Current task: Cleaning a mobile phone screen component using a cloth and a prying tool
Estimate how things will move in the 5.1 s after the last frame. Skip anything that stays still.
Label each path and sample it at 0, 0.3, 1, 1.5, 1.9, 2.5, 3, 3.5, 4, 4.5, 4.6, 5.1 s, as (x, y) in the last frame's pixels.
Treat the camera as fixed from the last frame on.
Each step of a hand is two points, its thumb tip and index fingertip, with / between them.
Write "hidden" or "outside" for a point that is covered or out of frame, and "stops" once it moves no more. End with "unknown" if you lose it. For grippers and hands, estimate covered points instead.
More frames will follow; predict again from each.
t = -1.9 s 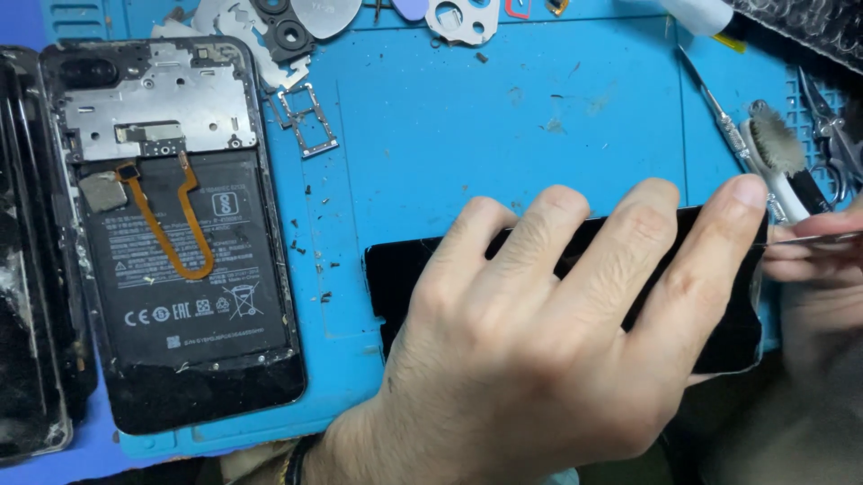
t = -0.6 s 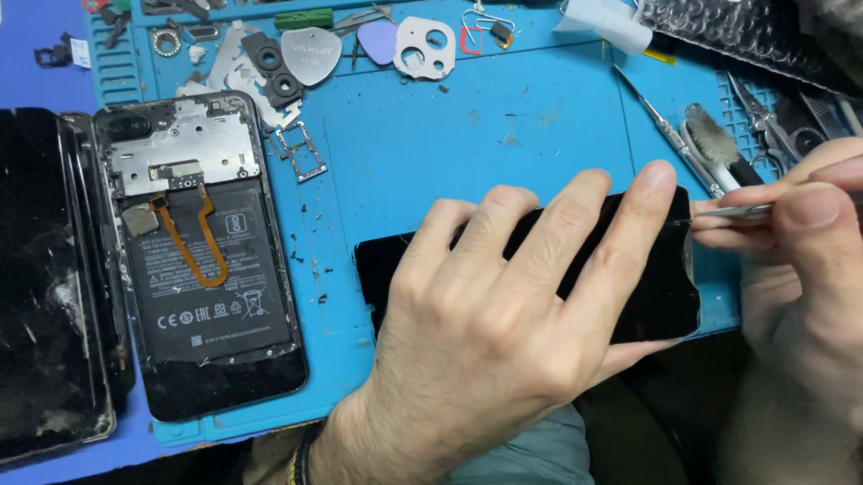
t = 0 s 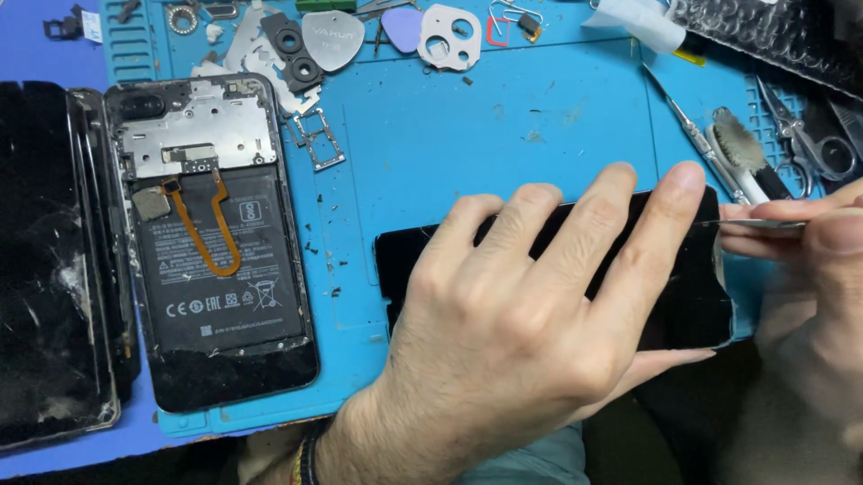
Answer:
thin metal prying blade: (771, 224) (775, 229) (773, 222) (774, 230) (777, 231) (776, 229) (766, 221) (764, 226) (765, 229) (757, 228) (750, 229) (747, 227)
left hand: (742, 356)/(682, 170) (734, 359)/(686, 172) (737, 359)/(686, 171) (728, 365)/(692, 178) (677, 223)/(706, 185) (729, 367)/(700, 180) (741, 363)/(685, 175) (741, 371)/(692, 182) (731, 374)/(693, 184) (731, 374)/(662, 177) (715, 377)/(655, 178) (713, 363)/(652, 182)
right hand: (839, 207)/(765, 208) (842, 214)/(767, 212) (844, 207)/(775, 206) (848, 206)/(772, 213) (840, 195)/(771, 208) (842, 192)/(775, 203) (843, 194)/(772, 202) (833, 183)/(773, 203) (830, 188)/(768, 211) (814, 191)/(813, 168) (801, 189)/(797, 172) (784, 192)/(797, 168)

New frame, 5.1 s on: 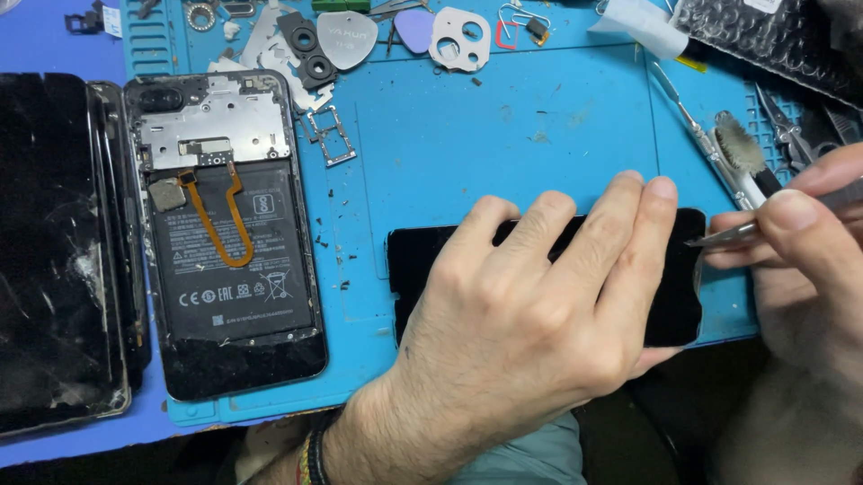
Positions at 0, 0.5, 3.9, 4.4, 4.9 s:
phone screen panel with black front and silver back: (546, 286) (543, 279) hidden hidden (793, 301)
thin metal prying blade: (746, 230) (819, 197) hidden hidden hidden
left hand: (717, 354)/(657, 181) (726, 338)/(645, 172) (416, 425)/(437, 373) (451, 376)/(450, 355) outside/(568, 209)
right hand: (783, 196)/(795, 173) (862, 214)/(808, 162) unknown

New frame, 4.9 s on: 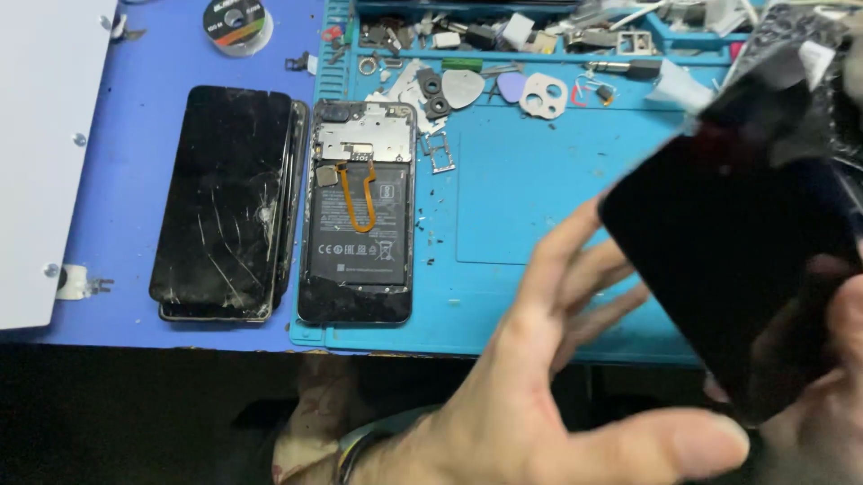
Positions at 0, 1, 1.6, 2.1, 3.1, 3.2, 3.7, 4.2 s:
phone screen panel with black front and silver back: (748, 236) (579, 279) (581, 274) (583, 285) (562, 286) (571, 264) (627, 186) (593, 188)
left hand: (684, 407)/(617, 198) (549, 174)/(598, 176) (568, 180)/(631, 204) (584, 210)/(659, 248) (528, 199)/(538, 127) (573, 198)/(525, 105) (652, 244)/(642, 202) (646, 247)/(605, 197)

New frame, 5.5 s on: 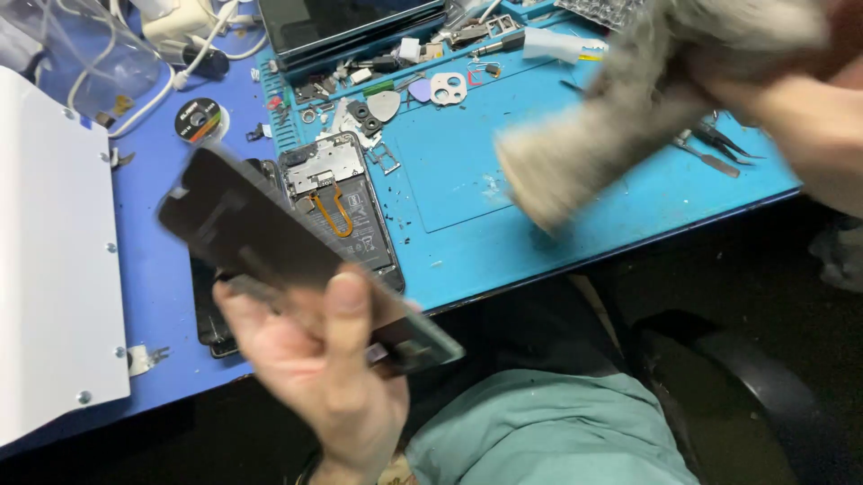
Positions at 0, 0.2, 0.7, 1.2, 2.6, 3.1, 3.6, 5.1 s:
phone screen panel with black front and silver back: (303, 269) (286, 292) (315, 291) (339, 306) (451, 398) (457, 428) (531, 286) (473, 130)
frayed grey cloth: (647, 94) (529, 145) (523, 155) (518, 145) outside (608, 145) (588, 145) (616, 167)
left hand: (355, 280)/(277, 261) (322, 299)/(246, 279) (369, 312)/(254, 275) (403, 330)/(270, 291) (493, 413)/(423, 379) (490, 436)/(403, 362) (581, 310)/(471, 231) (529, 147)/(416, 118)
right hand: (710, 88)/(708, 72) (574, 164)/(530, 116) (555, 189)/(561, 172) (577, 164)/(543, 147) (752, 172)/(706, 142) (611, 117)/(574, 80) (595, 175)/(591, 165) (710, 121)/(705, 120)

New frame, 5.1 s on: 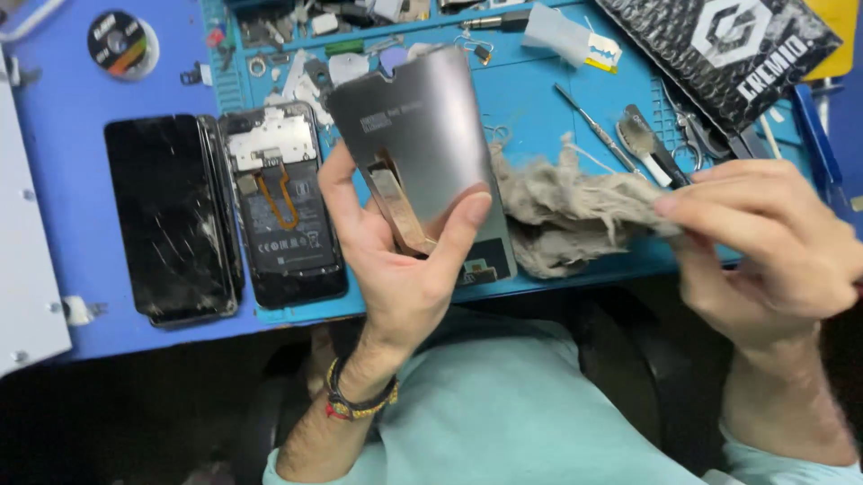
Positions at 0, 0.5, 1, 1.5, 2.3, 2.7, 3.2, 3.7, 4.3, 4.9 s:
phone screen panel with black front and silver back: (425, 168) (418, 196) (425, 201) (424, 202) (412, 180) (402, 181) (405, 186) (392, 182) (374, 181) (353, 187)
frayed grey cloth: (573, 213) (580, 197) (616, 200) (599, 210) (555, 214) (555, 214) (553, 216) (533, 211) stops
left hand: (480, 203)/(365, 139) (465, 229)/(371, 153) (469, 214)/(371, 157) (472, 220)/(372, 162) (454, 207)/(366, 142) (442, 209)/(358, 144) (450, 217)/(355, 150) (432, 207)/(352, 147) (411, 199)/(327, 144) (404, 202)/(304, 145)
right hand: (669, 208)/(665, 204) (622, 198)/(691, 92) (637, 180)/(675, 138) (611, 173)/(593, 160) (698, 276)/(676, 301) (568, 278)/(524, 257) (552, 278)/(515, 270) (532, 264)/(501, 255) (526, 266)/(498, 260) (545, 269)/(511, 255)

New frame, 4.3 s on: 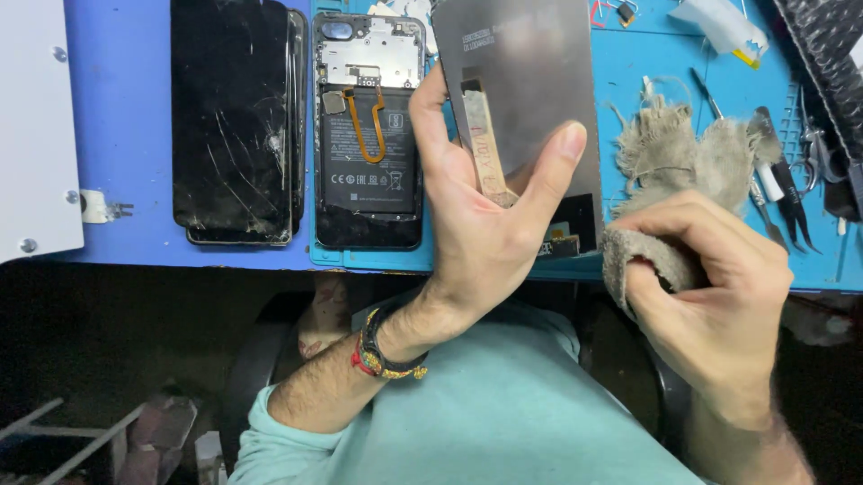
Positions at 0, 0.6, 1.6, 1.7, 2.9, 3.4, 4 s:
phone screen panel with black front and silver back: (526, 115) (517, 112) (559, 124) (522, 101) (542, 116) (562, 139) (558, 142)
frayed grey cloth: (672, 189) (680, 189) (681, 206) (688, 194) (703, 189) (698, 198) (697, 199)
left hand: (575, 141)/(474, 61) (588, 139)/(464, 51) (615, 145)/(499, 63) (583, 124)/(467, 55) (622, 158)/(505, 68) (630, 174)/(512, 83) (634, 188)/(530, 104)
right hand: (649, 245)/(621, 233) (672, 251)/(640, 230) (674, 207)/(649, 198) (646, 234)/(630, 226) (666, 229)/(652, 220) (675, 233)/(653, 215) (676, 223)/(661, 210)

